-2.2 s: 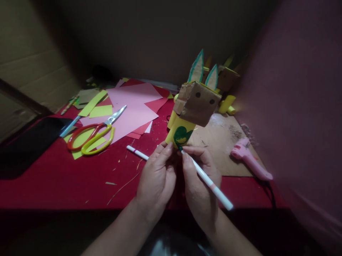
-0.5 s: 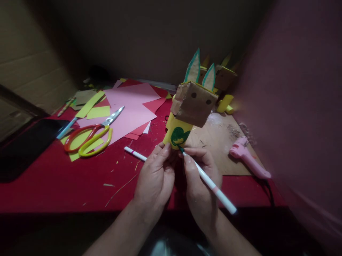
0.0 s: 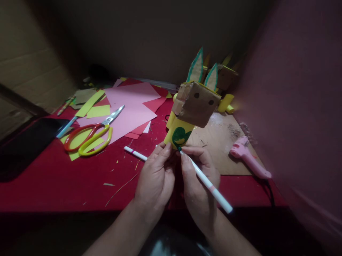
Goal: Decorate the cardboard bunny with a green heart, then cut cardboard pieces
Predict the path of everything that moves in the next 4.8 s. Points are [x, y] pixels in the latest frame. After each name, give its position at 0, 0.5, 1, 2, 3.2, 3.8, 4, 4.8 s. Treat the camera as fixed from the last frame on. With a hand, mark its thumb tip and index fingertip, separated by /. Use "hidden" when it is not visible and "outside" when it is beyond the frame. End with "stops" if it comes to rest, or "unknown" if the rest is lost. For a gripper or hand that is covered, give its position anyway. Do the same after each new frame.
cardboard bunny with green-edged ears and green heart: [190, 114] [191, 115] [192, 115] [194, 118] [194, 116] [206, 135] [201, 140] [197, 123]
white marker with green tip: [205, 180] [207, 181] [204, 179] [207, 180] [217, 182] outside [321, 159] [230, 96]
left hand: [171, 142]/[173, 140] [171, 142]/[172, 139] [171, 143]/[172, 140] [170, 144]/[171, 139] [169, 141]/[169, 136] [179, 108]/[182, 107] [189, 101]/[192, 102] [202, 58]/[207, 65]
right hand: [183, 156]/[182, 152] [185, 157]/[184, 153] [182, 155]/[181, 152] [185, 155]/[184, 152] [195, 157]/[195, 150] [289, 155]/[295, 147] [268, 117]/[266, 110] [201, 103]/[206, 80]

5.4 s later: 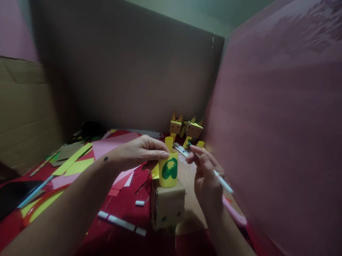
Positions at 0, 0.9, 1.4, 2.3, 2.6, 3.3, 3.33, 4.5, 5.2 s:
white marker with green tip: [214, 172] [208, 192] [208, 192] [207, 194] [207, 196] [205, 198] stops
left hand: [173, 156]/[166, 164] [178, 157]/[176, 168] stops
right hand: [197, 157]/[191, 149] [191, 175]/[191, 171] [190, 175]/[190, 172] [190, 177]/[190, 173] [189, 178]/[188, 174] [185, 182]/[184, 179] stops

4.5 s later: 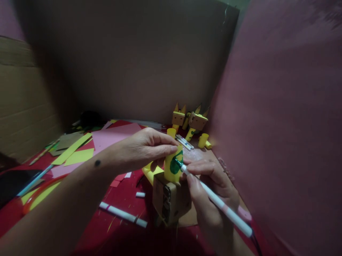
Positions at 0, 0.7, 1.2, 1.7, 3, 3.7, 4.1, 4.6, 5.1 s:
right hand: [190, 177]/[188, 174] [187, 178]/[186, 176] [188, 178]/[186, 177] [193, 176]/[192, 174] [194, 175]/[195, 173] [192, 174]/[192, 173] [193, 175]/[193, 172] [195, 173]/[196, 171] [197, 171]/[197, 169]

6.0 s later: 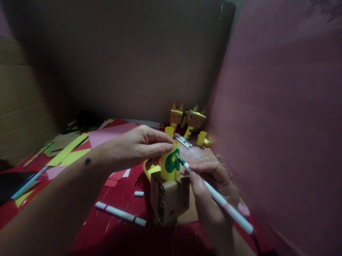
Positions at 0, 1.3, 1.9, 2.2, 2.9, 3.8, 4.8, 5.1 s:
white marker with green tip: [213, 192] [209, 194] [211, 195] [208, 197] [211, 195] stops
right hand: [192, 172]/[192, 171] [189, 176]/[187, 173] [189, 177]/[189, 174] [186, 178]/[185, 176] [189, 177]/[188, 175] stops

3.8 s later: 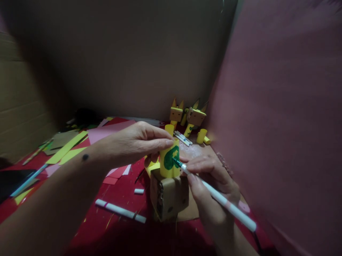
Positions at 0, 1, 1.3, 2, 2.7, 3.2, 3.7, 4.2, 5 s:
right hand: [189, 175]/[188, 173] [190, 172]/[191, 171] [190, 174]/[190, 172] [191, 170]/[192, 170] [194, 168]/[193, 167] [191, 172]/[191, 171] [192, 171]/[192, 168] stops

